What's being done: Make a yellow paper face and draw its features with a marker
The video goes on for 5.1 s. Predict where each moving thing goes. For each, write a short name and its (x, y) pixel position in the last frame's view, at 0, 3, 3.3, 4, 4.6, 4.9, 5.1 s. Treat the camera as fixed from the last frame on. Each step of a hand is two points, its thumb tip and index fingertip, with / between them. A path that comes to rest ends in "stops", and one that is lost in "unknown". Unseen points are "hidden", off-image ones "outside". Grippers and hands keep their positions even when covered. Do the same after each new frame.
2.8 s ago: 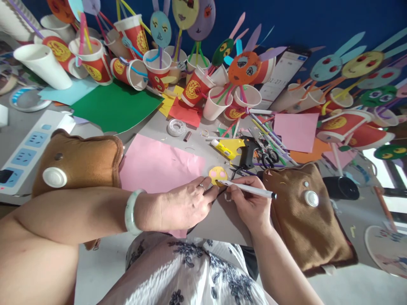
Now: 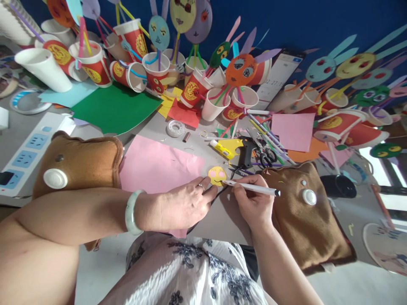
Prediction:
white marker with black ends: (253, 188) hidden hidden outside (240, 229) (275, 232) (275, 226)
left hand: (196, 213)/(207, 200) (201, 208)/(200, 200) (203, 210)/(203, 198) (200, 207)/(199, 201) (205, 207)/(210, 195) (206, 203)/(206, 201) (209, 203)/(211, 198)

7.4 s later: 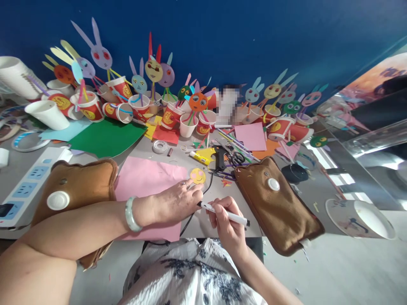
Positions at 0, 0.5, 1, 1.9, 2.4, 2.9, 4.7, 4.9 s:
white marker with black ends: (225, 214) (228, 214) (238, 208) (244, 193) (244, 193) (240, 190) (244, 153) (244, 151)
black marker cap: (200, 204) (201, 202) (210, 197) (226, 194) (225, 194) (224, 193) hidden hidden
left hand: (197, 204)/(200, 196) (200, 204)/(202, 195) (202, 208)/(201, 197) (191, 209)/(199, 199) (191, 211)/(200, 201) (194, 212)/(200, 197) unknown
right hand: (218, 204)/(217, 214) (210, 200)/(199, 188) (217, 196)/(208, 193) (232, 191)/(228, 196) (232, 191)/(226, 196) (229, 187)/(225, 194) (240, 155)/(240, 151) (233, 168)/(237, 166)

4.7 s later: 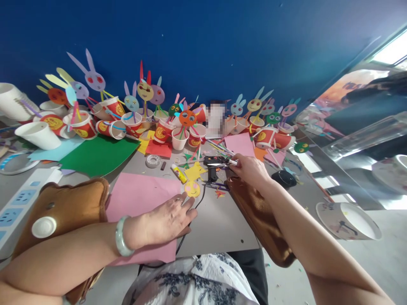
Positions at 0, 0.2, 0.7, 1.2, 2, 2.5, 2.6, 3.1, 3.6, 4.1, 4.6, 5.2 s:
white marker with black ends: (234, 163) (234, 161) (234, 161) (240, 160) (247, 148) (240, 156) (239, 157) hidden hidden hidden hidden hidden
right hand: (231, 165)/(231, 161) (225, 178)/(229, 175) (220, 183)/(222, 164) (239, 164)/(239, 160) (248, 147)/(251, 152) unknown

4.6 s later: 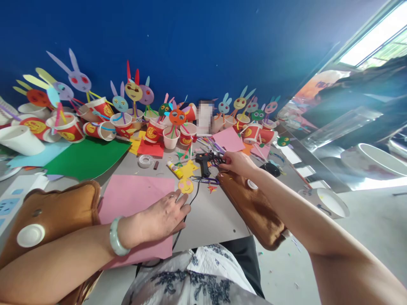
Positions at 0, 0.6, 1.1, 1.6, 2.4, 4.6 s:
right hand: (221, 165)/(222, 161) (201, 173)/(212, 173) (199, 172)/(211, 174) (175, 178)/(174, 174) (145, 177)/(143, 180) (160, 163)/(159, 162)

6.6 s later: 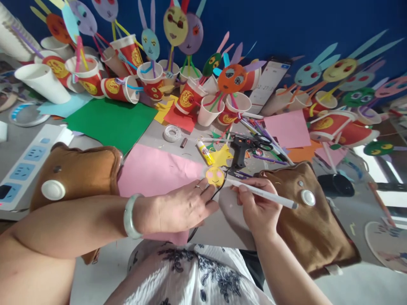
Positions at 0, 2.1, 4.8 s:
white marker with gray end: (261, 193) (245, 199) (263, 196)
right hand: (241, 183)/(242, 184) (226, 188)/(228, 189) (245, 186)/(253, 182)

